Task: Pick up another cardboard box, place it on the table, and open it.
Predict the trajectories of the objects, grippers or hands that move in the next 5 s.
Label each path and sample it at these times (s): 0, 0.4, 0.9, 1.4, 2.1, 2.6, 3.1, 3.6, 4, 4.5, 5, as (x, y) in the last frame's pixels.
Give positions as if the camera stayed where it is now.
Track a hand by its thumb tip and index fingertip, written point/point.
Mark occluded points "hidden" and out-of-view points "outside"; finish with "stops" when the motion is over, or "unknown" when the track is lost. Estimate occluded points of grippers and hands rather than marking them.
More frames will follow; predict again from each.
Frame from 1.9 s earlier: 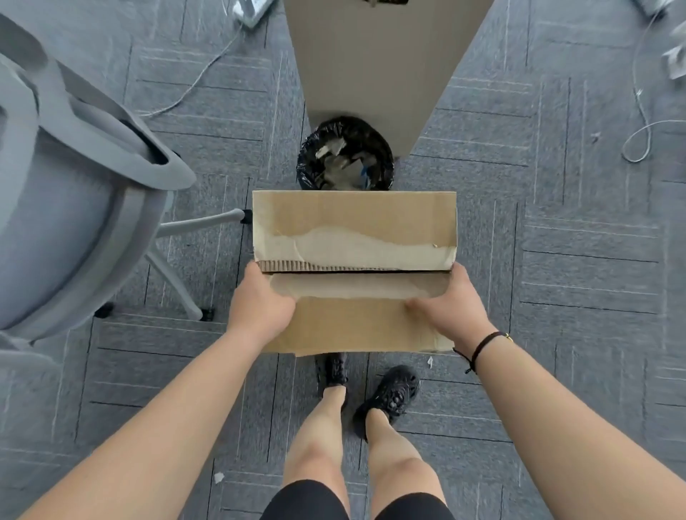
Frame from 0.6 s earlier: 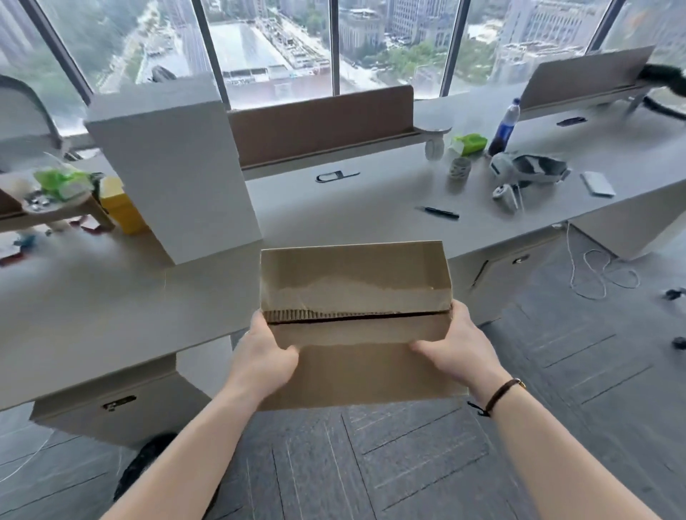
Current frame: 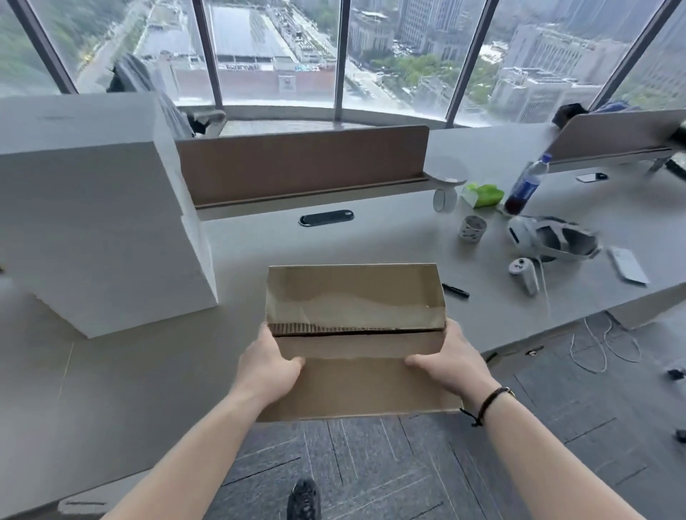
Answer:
brown cardboard box: (357, 340) (357, 243) (371, 231) (372, 230) (385, 258) (374, 251) (361, 225) (349, 217) (350, 208) (363, 216) (365, 230)
left hand: (300, 355)/(271, 326) (311, 299)/(282, 286) (322, 271)/(299, 270) (306, 269)/(295, 277) (317, 323)/(307, 317) (311, 290)/(292, 281) (305, 233)/(290, 206) (320, 249)/(302, 228) (335, 263)/(326, 253) (281, 271)/(261, 258) (291, 288)/(264, 265)
right hand: (406, 356)/(438, 320) (388, 290)/(408, 266) (388, 271)/(396, 252) (389, 252)/(399, 248) (428, 321)/(419, 291) (390, 264)/(388, 254) (367, 210)/(365, 190) (348, 236)/(347, 221) (355, 260)/(343, 250) (420, 237)/(418, 222) (399, 259)/(397, 233)

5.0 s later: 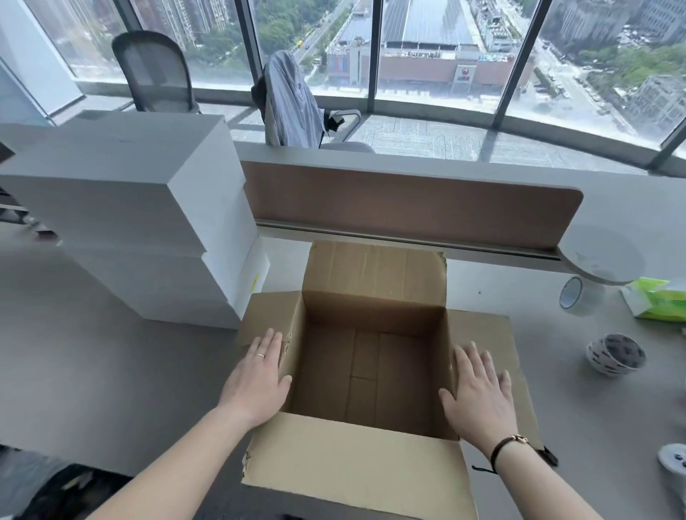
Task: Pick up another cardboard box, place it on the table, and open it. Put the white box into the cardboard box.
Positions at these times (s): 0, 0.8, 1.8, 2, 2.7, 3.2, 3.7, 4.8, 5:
white box: (134, 182) (134, 182) (134, 182) (137, 179) (133, 182) (127, 190) (236, 214) (372, 352) (372, 358)
left hand: (288, 369)/(274, 328) (297, 367)/(286, 326) (60, 200)/(37, 158) (31, 192)/(35, 150) (31, 208)/(43, 149) (30, 223)/(23, 157) (163, 265)/(152, 190) (325, 407)/(303, 327) (326, 409)/(307, 340)
right hand: (446, 384)/(461, 344) (370, 365)/(373, 320) (142, 202)/(156, 151) (112, 200)/(148, 150) (131, 217)/(151, 154) (132, 233)/(162, 163) (251, 284)/(295, 196) (412, 426)/(432, 355) (421, 424)/(430, 362)

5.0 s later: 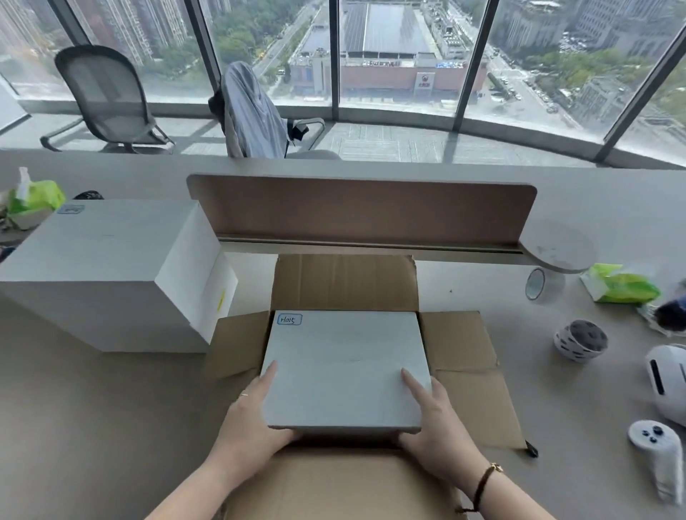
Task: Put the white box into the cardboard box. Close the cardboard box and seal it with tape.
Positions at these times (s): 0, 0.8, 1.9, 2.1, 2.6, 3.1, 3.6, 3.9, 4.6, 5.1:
white box: (345, 370) (351, 376) (324, 380) stops
left hand: (299, 431)/(275, 358) (332, 422)/(317, 370) (338, 409)/(328, 364) (306, 404)/(294, 364) (237, 363)/(211, 359) (280, 350)/(273, 320) (289, 401)/(294, 363) (253, 415)/(274, 379) (261, 404)/(256, 391) (266, 383)/(252, 374)
right hand: (399, 434)/(404, 367) (425, 399)/(429, 364) (402, 366)/(392, 357) (377, 399)/(371, 363) (368, 388)/(368, 353) (364, 385)/(367, 351) (381, 400)/(384, 361) (428, 423)/(413, 392) (424, 405)/(442, 369) (412, 386)/(436, 349)

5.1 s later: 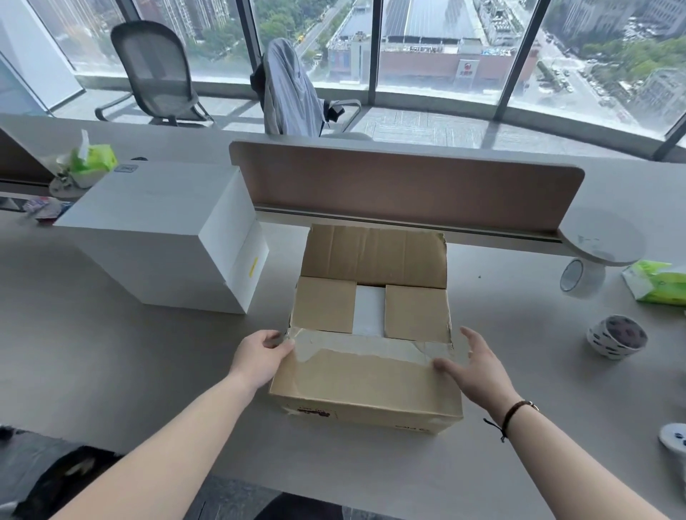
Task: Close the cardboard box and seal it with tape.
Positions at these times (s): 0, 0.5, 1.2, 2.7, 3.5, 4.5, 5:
roll of clear tape: (582, 278) (582, 278) (582, 278) (582, 278) (586, 281) (584, 296) (633, 265)
left hand: (293, 341)/(280, 332) (297, 255)/(305, 262) (302, 306)/(307, 292) (374, 293)/(381, 282) (568, 267)/(558, 262) (608, 267)/(608, 270) (666, 223)/(668, 223)
right hand: (434, 358)/(461, 327) (442, 260)/(452, 267) (435, 327)/(428, 309) (455, 315)/(470, 294) (602, 274)/(609, 278) (608, 260)/(611, 266) (670, 226)/(656, 227)

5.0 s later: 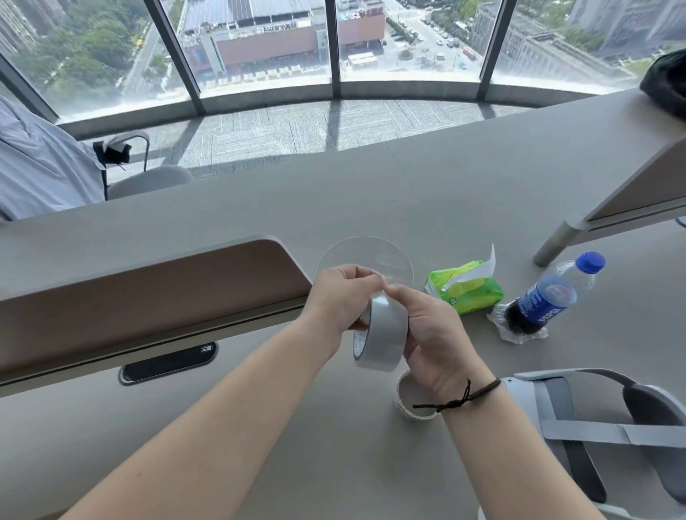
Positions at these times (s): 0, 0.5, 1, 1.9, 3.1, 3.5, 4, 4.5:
roll of clear tape: (381, 333) (255, 470) outside outside outside outside outside outside
left hand: (383, 284)/(383, 285) (250, 382)/(253, 400) outside outside outside outside outside outside
right hand: (383, 293)/(373, 294) (269, 402)/(258, 393) outside outside outside outside outside outside

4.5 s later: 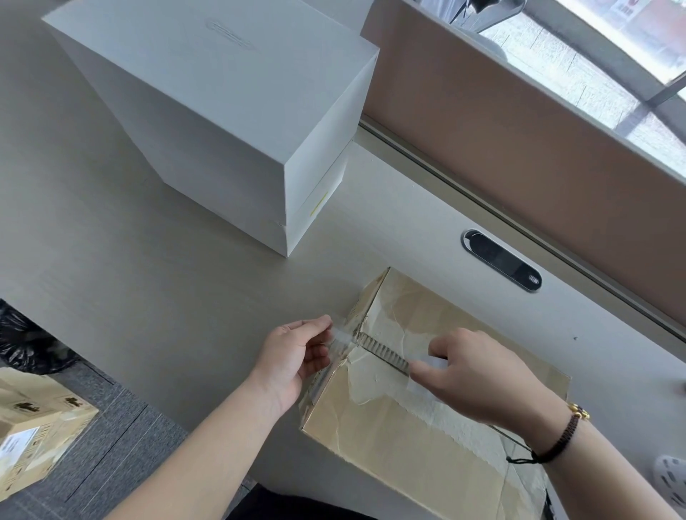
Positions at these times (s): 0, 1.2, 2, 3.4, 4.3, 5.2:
roll of clear tape: (442, 386) (439, 384) (443, 383) (473, 390) hidden (654, 500)
left hand: (333, 321)/(333, 325) (346, 335)/(345, 335) (370, 359)/(393, 329) (364, 367)/(380, 336) unknown
right hand: (411, 357)/(454, 368) (411, 357)/(452, 368) (408, 362)/(461, 376) (439, 364)/(465, 385) unknown

